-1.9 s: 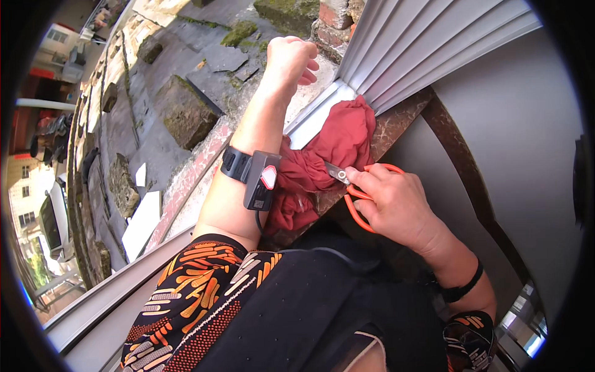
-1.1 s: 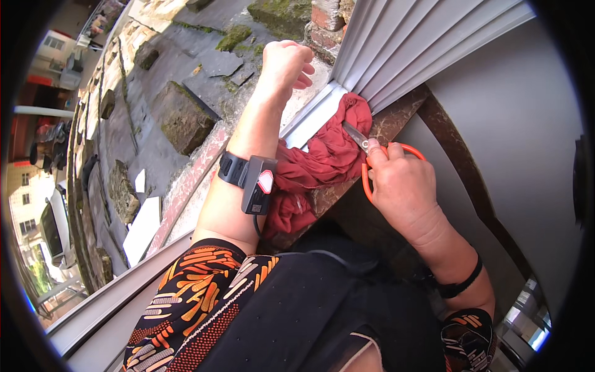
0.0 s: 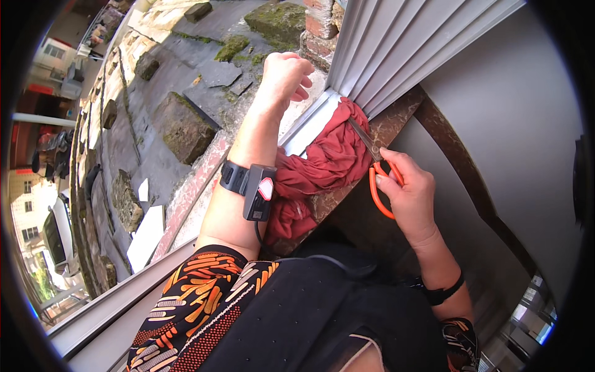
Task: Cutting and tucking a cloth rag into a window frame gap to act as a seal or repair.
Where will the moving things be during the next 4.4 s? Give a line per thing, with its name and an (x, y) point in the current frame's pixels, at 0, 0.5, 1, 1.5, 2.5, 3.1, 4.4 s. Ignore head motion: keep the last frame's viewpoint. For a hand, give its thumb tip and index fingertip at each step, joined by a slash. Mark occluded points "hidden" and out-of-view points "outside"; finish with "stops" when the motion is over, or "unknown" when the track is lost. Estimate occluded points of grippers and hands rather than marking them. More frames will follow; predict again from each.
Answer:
orange-handled scissors: (378, 165) (370, 176) (407, 220) (409, 221) (404, 250) (404, 248) (365, 126)
red cloth rag: (316, 169) (307, 164) (299, 164) (286, 164) (299, 170) (299, 168) (314, 154)
left hand: (308, 63)/(310, 67) (316, 70)/(306, 72) (299, 109)/(291, 103) (313, 92)/(307, 88) (318, 154)/(346, 130) (319, 153)/(352, 122) (320, 89)/(314, 88)
right hand: (378, 177)/(380, 150) (372, 193)/(374, 166) (409, 232)/(412, 210) (411, 232)/(415, 213) (403, 256)/(408, 237) (400, 256)/(407, 238) (365, 132)/(369, 129)

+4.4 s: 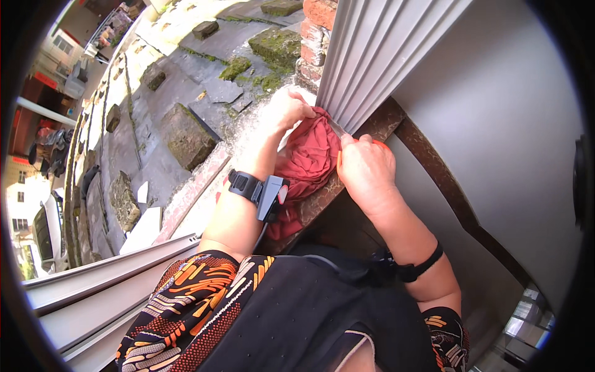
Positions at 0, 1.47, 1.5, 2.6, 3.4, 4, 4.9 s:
orange-handled scissors: (348, 140) (341, 148) (341, 148) (345, 154) (348, 160) (347, 153) (347, 160)
left hand: (311, 109)/(307, 108) (317, 112)/(305, 114) (317, 111)/(305, 114) (319, 116)/(307, 115) (317, 111)/(304, 115) (321, 115)/(308, 114) (326, 115)/(308, 115)
right hand: (347, 146)/(352, 144) (339, 184)/(331, 145) (339, 184)/(331, 145) (320, 186)/(335, 149) (329, 196)/(340, 157) (319, 185)/(337, 151) (320, 191)/(338, 156)

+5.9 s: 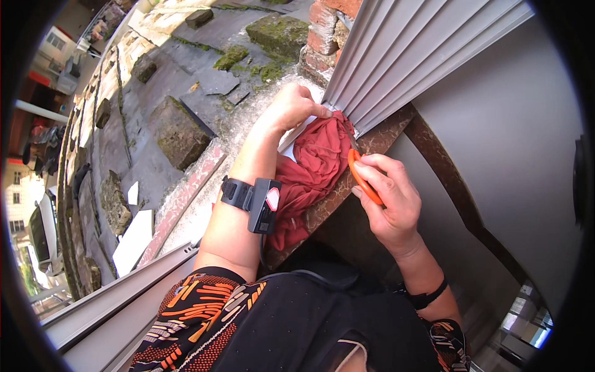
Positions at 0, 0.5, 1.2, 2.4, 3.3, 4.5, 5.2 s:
orange-handled scissors: (357, 160) (368, 135) (311, 154) (322, 161) (341, 167) (327, 173) (343, 173)
red cloth rag: (308, 171) (309, 172) (298, 183) (300, 174) (310, 168) stops
right hand: (357, 183)/(359, 163) (361, 144)/(380, 132) (308, 176)/(301, 158) (318, 185)/(319, 167) (340, 196)/(341, 184) (320, 205)/(323, 190) (328, 214)/(338, 198)

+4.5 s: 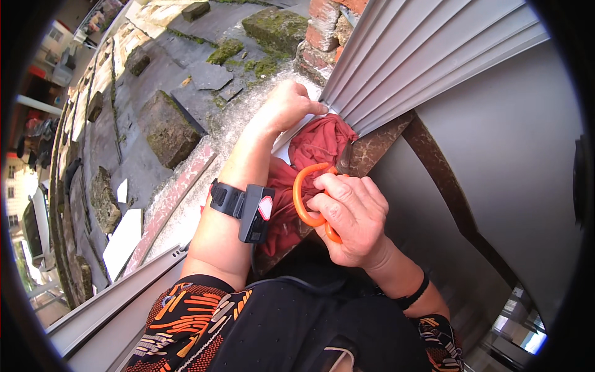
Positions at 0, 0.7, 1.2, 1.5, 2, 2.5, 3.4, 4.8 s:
orange-handled scissors: (323, 178) (340, 179) (364, 217) (414, 195) (344, 178) (321, 166) (294, 140) (288, 120)
red cloth rag: (299, 170) (303, 171) (303, 175) (303, 177) (305, 177) (299, 179) (287, 180) (288, 199)
left hand: (322, 106)/(305, 106) (323, 109)/(307, 106) (321, 108)/(307, 105) (323, 108)/(307, 105) (323, 107)/(307, 105) (323, 107)/(307, 104) (326, 97)/(312, 95) (308, 111)/(314, 91)
right hand: (314, 211)/(318, 197) (322, 222)/(334, 207) (341, 278)/(358, 252) (412, 270)/(424, 224) (328, 218)/(341, 197) (304, 194)/(309, 180) (294, 157)/(295, 145) (275, 133)/(282, 112)

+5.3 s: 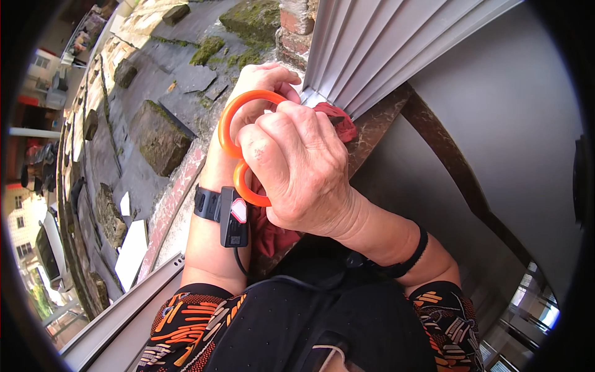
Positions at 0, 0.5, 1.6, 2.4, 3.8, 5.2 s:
orange-handled scissors: (250, 139) (278, 144) (290, 153) (307, 160) (302, 154) (285, 141)
red cloth rag: (279, 205) (278, 199) (279, 184) (280, 177) (285, 176) (279, 174)
left hand: (289, 102)/(295, 80) (294, 72)/(295, 84) (293, 75)/(295, 82) (293, 74)/(296, 82) (294, 78)/(295, 85) (288, 78)/(290, 84)
right hand: (261, 155)/(249, 127) (278, 158)/(271, 132) (279, 169)/(269, 154) (299, 184)/(295, 172) (286, 189)/(278, 174) (286, 166)/(265, 149)

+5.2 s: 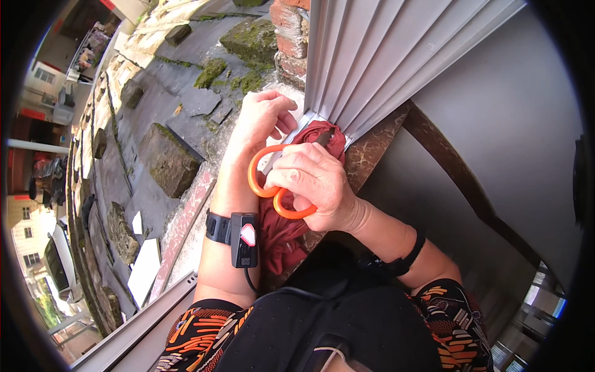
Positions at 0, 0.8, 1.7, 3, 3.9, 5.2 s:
orange-handled scissors: (290, 166) (348, 169) (356, 169) (336, 162) (346, 173) (351, 177)
red cloth rag: (285, 197) (296, 191) stops
right hand: (292, 189)/(271, 174) (330, 207)/(337, 195) (360, 192)/(358, 183) (347, 187)/(335, 164) (358, 197)/(348, 175) (363, 203)/(352, 185)

